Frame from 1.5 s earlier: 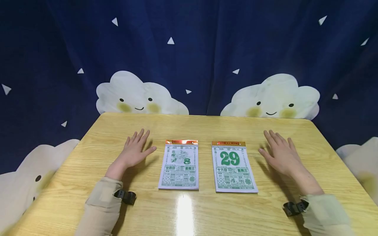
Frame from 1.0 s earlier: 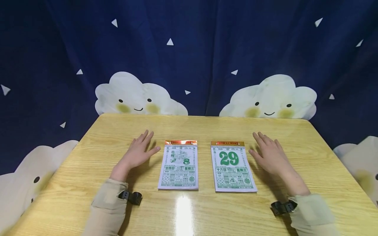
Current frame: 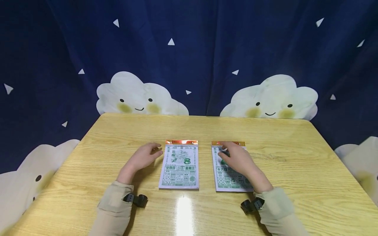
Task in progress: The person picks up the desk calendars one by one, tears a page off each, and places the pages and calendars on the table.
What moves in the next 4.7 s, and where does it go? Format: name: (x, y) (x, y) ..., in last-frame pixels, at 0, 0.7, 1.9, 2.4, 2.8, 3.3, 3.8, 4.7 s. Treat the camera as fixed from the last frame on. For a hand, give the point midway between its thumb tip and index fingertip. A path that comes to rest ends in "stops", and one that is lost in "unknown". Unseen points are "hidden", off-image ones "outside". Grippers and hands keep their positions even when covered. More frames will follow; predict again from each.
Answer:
green-and-white tear-off calendar (8, then 9): (180, 165) (180, 165) (180, 159) (181, 152) (184, 147) (189, 143) (196, 135) (204, 129)
thin calendar page with green 8: (180, 167) (180, 167) (179, 161) (181, 154) (184, 150) (190, 145) (196, 139) (204, 132)
left hand: (164, 148) (169, 154) (167, 151) (167, 144) (168, 141) (173, 137) (179, 131) (186, 125)
right hand: (220, 148) (202, 157) (199, 156) (199, 148) (203, 144) (209, 138) (216, 131) (224, 126)

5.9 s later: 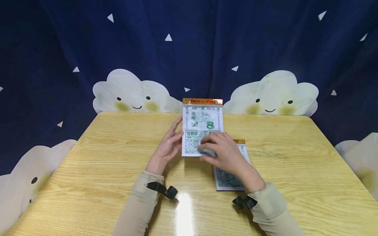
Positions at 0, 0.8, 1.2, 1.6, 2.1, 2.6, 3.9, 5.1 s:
thin calendar page with green 8: (203, 131) (203, 131) (202, 129) (203, 123) (216, 116) (221, 114) (222, 112) (224, 107)
right hand: (200, 154) (202, 151) (205, 149) (214, 132) (229, 112) (235, 104) (235, 98) (244, 97)

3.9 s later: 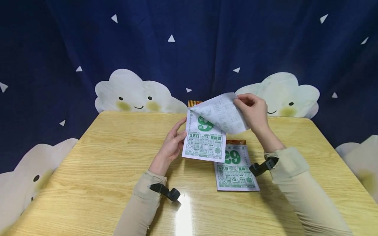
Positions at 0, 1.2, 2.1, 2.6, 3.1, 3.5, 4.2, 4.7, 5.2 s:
green-and-white tear-off calendar (8, then 9): (206, 131) (199, 127) (201, 128) (196, 125) (187, 124) (184, 126) (178, 129) (173, 131) (168, 133)
thin calendar page with green 8: (224, 113) (225, 108) (228, 109) (234, 101) (244, 99) (243, 101) (233, 111) (227, 114) (220, 116)
left hand: (188, 125) (182, 122) (183, 123) (179, 123) (170, 122) (167, 124) (162, 125) (157, 127) (153, 129)
right hand: (236, 99) (246, 99) (249, 99) (258, 97) (269, 95) (267, 98) (255, 104) (247, 106) (238, 107)

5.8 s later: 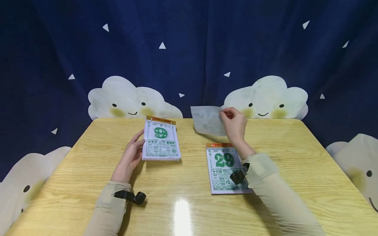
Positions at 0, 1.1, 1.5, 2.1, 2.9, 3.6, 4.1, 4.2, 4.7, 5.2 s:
green-and-white tear-off calendar (8, then 9): (161, 139) (157, 142) (156, 142) (155, 143) (150, 145) stops
thin calendar page with green 8: (209, 121) (191, 130) (186, 135) (182, 139) (186, 144) stops
left hand: (146, 134) (143, 136) (143, 136) (141, 137) (136, 139) (136, 141) (137, 144) (137, 145) (134, 140) (140, 137)
right hand: (223, 111) (200, 126) (193, 133) (184, 143) (179, 155) (177, 160) (179, 159) (179, 159) (178, 157) (186, 151)

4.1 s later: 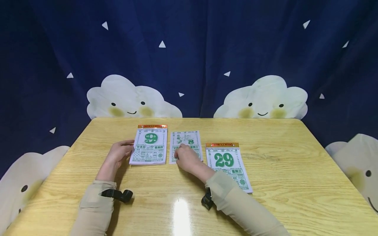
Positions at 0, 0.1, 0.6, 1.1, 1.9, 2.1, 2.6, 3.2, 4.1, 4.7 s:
left hand: (136, 144) (136, 144) (133, 139) (140, 137) (161, 143) (166, 145) (180, 148) (193, 153) (208, 159) (209, 159)
right hand: (178, 159) (178, 159) (178, 157) (186, 151) (199, 150) (205, 149) (219, 148) (232, 147) (243, 158) (243, 163)

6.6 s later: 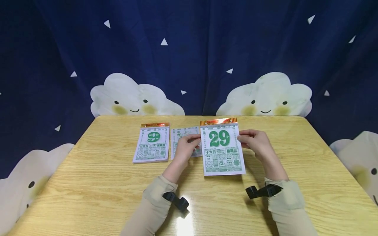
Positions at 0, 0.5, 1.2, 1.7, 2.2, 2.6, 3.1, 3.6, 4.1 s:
green-and-white tear-off calendar (29): (221, 147) (214, 142) (207, 138) (204, 134) (203, 136) (202, 136) stops
left hand: (203, 137) (196, 133) (188, 128) (186, 128) (186, 131) stops
right hand: (239, 134) (232, 131) (225, 126) (223, 122) (222, 125) (220, 124) (208, 140) (199, 158) (196, 160)

